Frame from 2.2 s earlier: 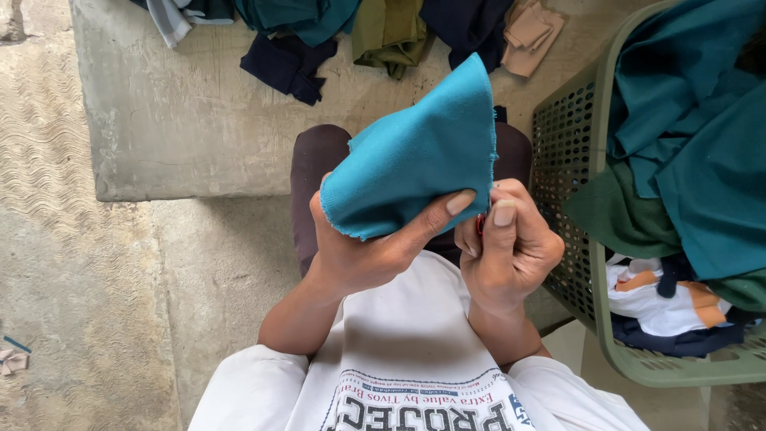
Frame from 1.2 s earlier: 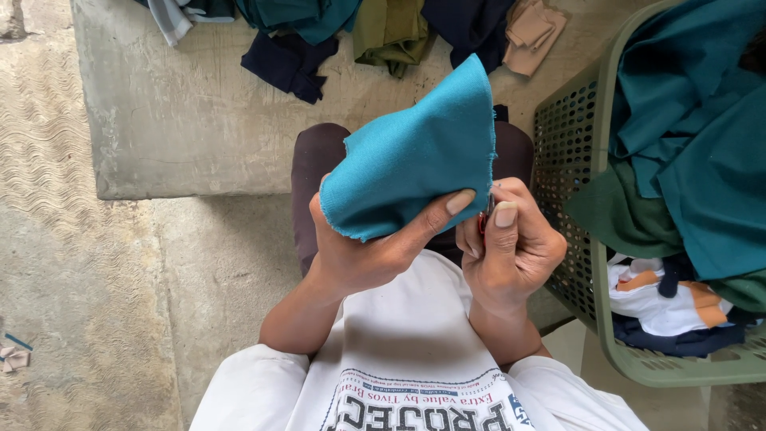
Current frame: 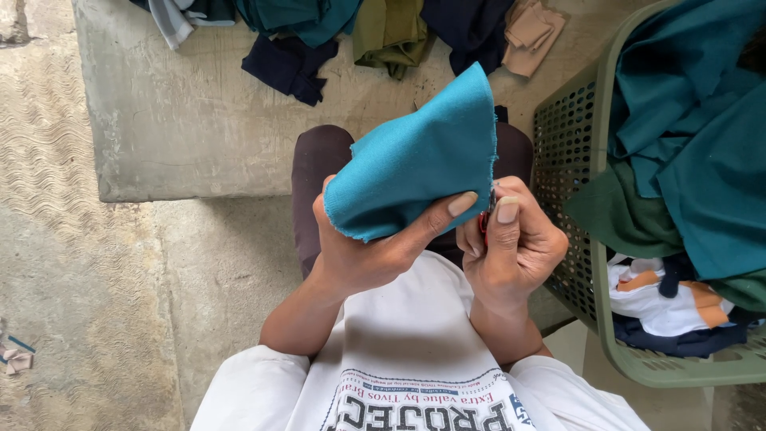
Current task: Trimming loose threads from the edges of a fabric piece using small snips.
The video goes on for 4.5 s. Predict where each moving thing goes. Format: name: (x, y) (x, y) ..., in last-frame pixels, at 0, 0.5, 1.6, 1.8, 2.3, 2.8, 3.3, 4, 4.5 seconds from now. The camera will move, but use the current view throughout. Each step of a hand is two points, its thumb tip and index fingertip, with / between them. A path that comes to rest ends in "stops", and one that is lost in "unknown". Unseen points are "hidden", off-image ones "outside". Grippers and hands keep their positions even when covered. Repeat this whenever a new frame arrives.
red-handled thread snips: (488, 214) (489, 214) (489, 217) (489, 216) (488, 218) (488, 216) (489, 214) (513, 208) (536, 210)
right hand: (501, 212)/(485, 190) (500, 209)/(482, 204) (501, 211)/(486, 192) (501, 212)/(485, 193) (501, 209)/(479, 206) (497, 210)/(478, 204) (501, 211)/(480, 196) (493, 216)/(499, 180) (508, 191)/(500, 191)

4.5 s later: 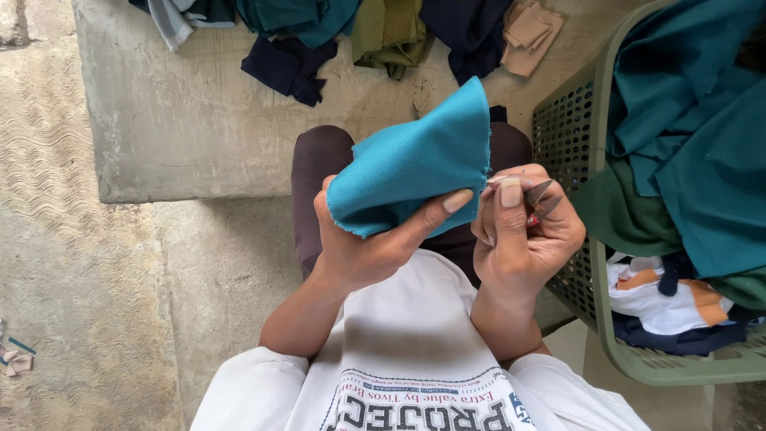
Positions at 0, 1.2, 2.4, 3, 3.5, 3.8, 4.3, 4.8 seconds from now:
teal fabric piece: (414, 163) (420, 161) (422, 160) (425, 162) (429, 165) stops
red-handled thread snips: (536, 208) (490, 211) (491, 213) (492, 215) (493, 217) (496, 216) stops
left hand: (454, 209)/(432, 191) (461, 213)/(438, 201) (465, 210)/(445, 199) (467, 215)/(446, 207) (468, 219)/(444, 203) stops
right hand: (507, 190)/(499, 189) (498, 210)/(482, 197) (503, 212)/(484, 197) (506, 212)/(488, 195) (504, 210)/(482, 211) (510, 213)/(487, 211) stops

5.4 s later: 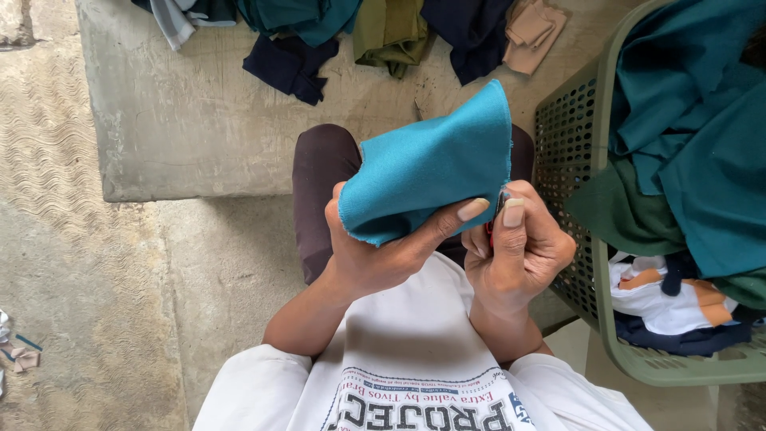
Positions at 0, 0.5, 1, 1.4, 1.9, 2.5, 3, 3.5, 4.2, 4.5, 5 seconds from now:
red-handled thread snips: (497, 215) (495, 219) (498, 216) (501, 217) (498, 220) (499, 219) (497, 220) (532, 200) (545, 199) (521, 204) (494, 201)
left hand: (465, 220)/(442, 194) (467, 219)/(442, 200) (468, 221)/(449, 198) (468, 220)/(447, 195) (470, 221)/(447, 192) (470, 221)/(448, 192) (469, 218)/(450, 195) (471, 220)/(450, 182) (452, 200)/(433, 182) (450, 202)/(431, 180) (458, 205)/(436, 191)
right hand: (509, 212)/(486, 214) (507, 209)/(486, 208) (509, 213)/(484, 217) (513, 214)/(491, 204) (510, 208)/(487, 218) (511, 208)/(490, 218) (510, 208)/(487, 218) (521, 218)/(522, 157) (520, 180)/(506, 176) (580, 206)/(506, 149) (499, 211)/(500, 172)

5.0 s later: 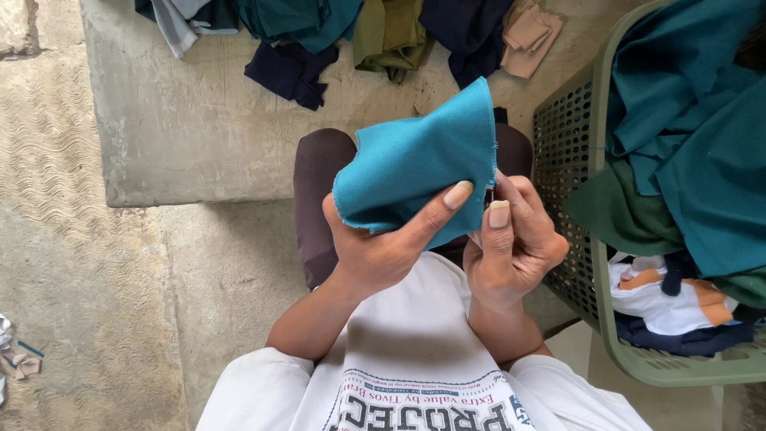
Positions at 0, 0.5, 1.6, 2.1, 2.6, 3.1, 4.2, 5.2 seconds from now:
red-handled thread snips: (490, 201) (490, 199) (493, 189) (495, 202) (493, 204) (494, 201) (507, 206) (513, 224)
left hand: (454, 205)/(432, 192) (459, 208)/(431, 191) (452, 198)/(437, 182) (458, 208)/(445, 188) (458, 209)/(446, 194) (459, 210)/(446, 191) (448, 192)/(434, 177) (462, 176)/(457, 160)
right hand: (495, 211)/(496, 173) (490, 212)/(491, 184) (484, 192)/(511, 169) (485, 200)/(508, 180) (488, 199)/(503, 185) (482, 201)/(498, 186) (472, 204)/(480, 181) (539, 224)/(521, 154)

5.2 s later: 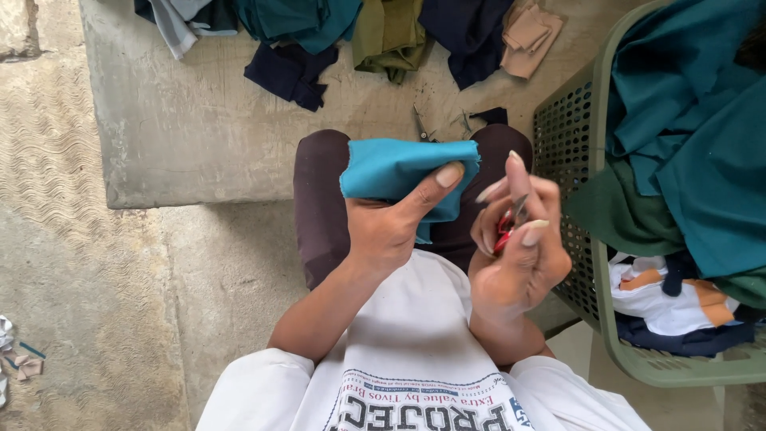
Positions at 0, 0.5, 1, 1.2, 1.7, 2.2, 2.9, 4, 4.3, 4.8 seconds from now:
teal fabric piece: (405, 171) (415, 177) (421, 178) (425, 181) (434, 186) (422, 182) (437, 210) (392, 184) (389, 183) (399, 187)
red-handled thread snips: (510, 224) (492, 198) (488, 199) (492, 200) (503, 204) (528, 208) (513, 205) (508, 198) (499, 204) (480, 202)
left hand: (458, 176)/(454, 160) (462, 190)/(465, 174) (463, 195)/(461, 179) (469, 193)/(469, 178) (476, 198)/(477, 189) (463, 193)/(463, 179) (404, 193)/(437, 203) (433, 191)/(423, 165) (429, 192)/(416, 168) (442, 201)/(436, 181)
right hand: (536, 225)/(517, 155) (496, 209)/(498, 179) (494, 205)/(502, 177) (500, 206)/(506, 180) (495, 195)/(518, 180) (497, 213)/(503, 165) (462, 200)/(464, 201) (518, 193)/(476, 175) (507, 200)/(498, 163) (482, 208)/(484, 180)

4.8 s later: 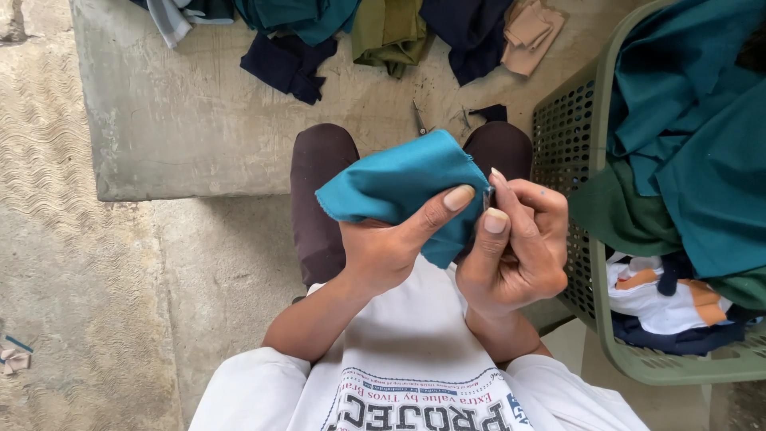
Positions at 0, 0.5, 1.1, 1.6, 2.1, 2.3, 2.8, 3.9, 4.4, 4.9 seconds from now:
teal fabric piece: (407, 184) (403, 191) (411, 196) (420, 198) (407, 190) (407, 192) (393, 179) stops
red-handled thread snips: (488, 201) (480, 205) (489, 208) (502, 212) (497, 217) (496, 217) (485, 219) stops
left hand: (451, 200)/(445, 179) (450, 203)/(437, 181) (454, 208)/(445, 188) (469, 215)/(462, 194) (460, 218)/(451, 189) (461, 221)/(452, 192) (440, 222)/(432, 185) (445, 215)/(432, 197) (448, 218)/(437, 192) (449, 220)/(437, 194)
right hand: (490, 208)/(493, 179) (486, 211)/(489, 181) (492, 214)/(494, 188) (502, 218)/(503, 194) (504, 224)/(499, 194) (504, 223)/(497, 197) (498, 220)/(481, 207) stops

